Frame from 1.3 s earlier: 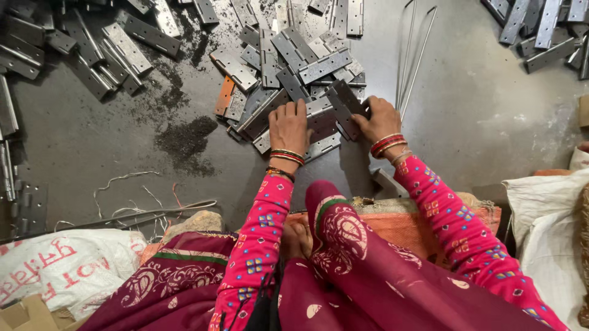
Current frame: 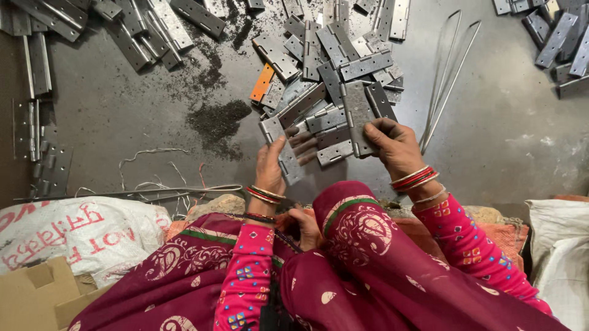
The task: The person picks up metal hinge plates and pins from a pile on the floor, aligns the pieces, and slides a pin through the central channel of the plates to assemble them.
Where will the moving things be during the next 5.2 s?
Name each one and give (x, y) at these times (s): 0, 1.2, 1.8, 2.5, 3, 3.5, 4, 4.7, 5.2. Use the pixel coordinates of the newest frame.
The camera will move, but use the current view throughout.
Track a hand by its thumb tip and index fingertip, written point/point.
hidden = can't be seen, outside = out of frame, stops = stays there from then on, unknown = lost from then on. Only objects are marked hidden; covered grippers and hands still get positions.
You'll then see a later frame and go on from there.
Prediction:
stack of steel hinges: (282, 150) (288, 152) (281, 156) (287, 154) (294, 158) (284, 155) (290, 154) (278, 154) (276, 152)
steel hinge: (359, 118) (301, 137) hidden hidden hidden hidden hidden hidden hidden
steel hinge: (327, 120) (327, 120) (333, 139) (298, 150) hidden hidden hidden hidden hidden
dark steel hinge: (380, 103) (380, 103) (380, 103) (381, 114) (300, 150) hidden hidden hidden hidden
blue-grey steel hinge: (331, 84) (331, 84) (331, 84) (331, 84) (331, 84) (331, 84) (331, 84) (349, 86) (376, 104)
silver steel hinge: (365, 65) (365, 65) (365, 65) (365, 65) (365, 65) (360, 87) (335, 120) (281, 149) hidden
left hand: (278, 135)/(296, 131) (278, 138)/(296, 135) (290, 141)/(290, 141) (294, 146)/(294, 139) (295, 151)/(293, 143) (285, 145)/(285, 138) (277, 145)/(292, 138) (276, 141)/(278, 135) (276, 140)/(277, 134)
right hand: (367, 130)/(362, 132) (316, 145)/(316, 140) (347, 138)/(355, 128) (379, 124)/(396, 119) (331, 142)/(332, 136) (364, 99)/(372, 87) (348, 115)/(344, 106) (351, 88)/(356, 84) (371, 110)/(382, 102)

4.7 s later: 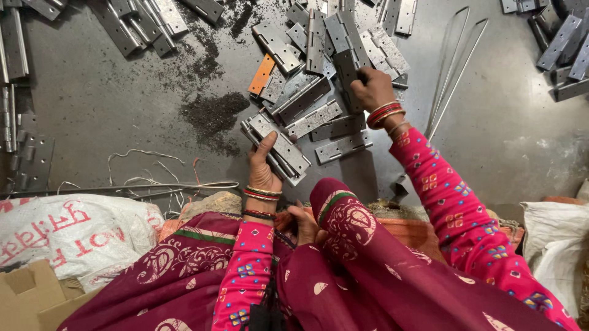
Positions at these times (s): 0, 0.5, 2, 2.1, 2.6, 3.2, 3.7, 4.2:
blue-grey steel hinge: (350, 80) (381, 102) hidden hidden hidden hidden hidden hidden
speckled silver hinge: (314, 120) (314, 120) (355, 91) (356, 87) (285, 149) (285, 149) (287, 149) hidden
grey steel hinge: (338, 127) (338, 127) (338, 127) (338, 127) (338, 127) (334, 128) (359, 111) (287, 136)
left hand: (274, 136)/(276, 129) (274, 135)/(275, 128) (260, 138)/(285, 126) (260, 140)/(285, 125) stops
right hand: (352, 81)/(357, 77) (374, 107)/(385, 98) (358, 98)/(363, 90) (361, 95)/(365, 85) (317, 146)/(315, 125) (341, 133)/(337, 121) (364, 117)/(367, 106) (294, 145)/(292, 120)

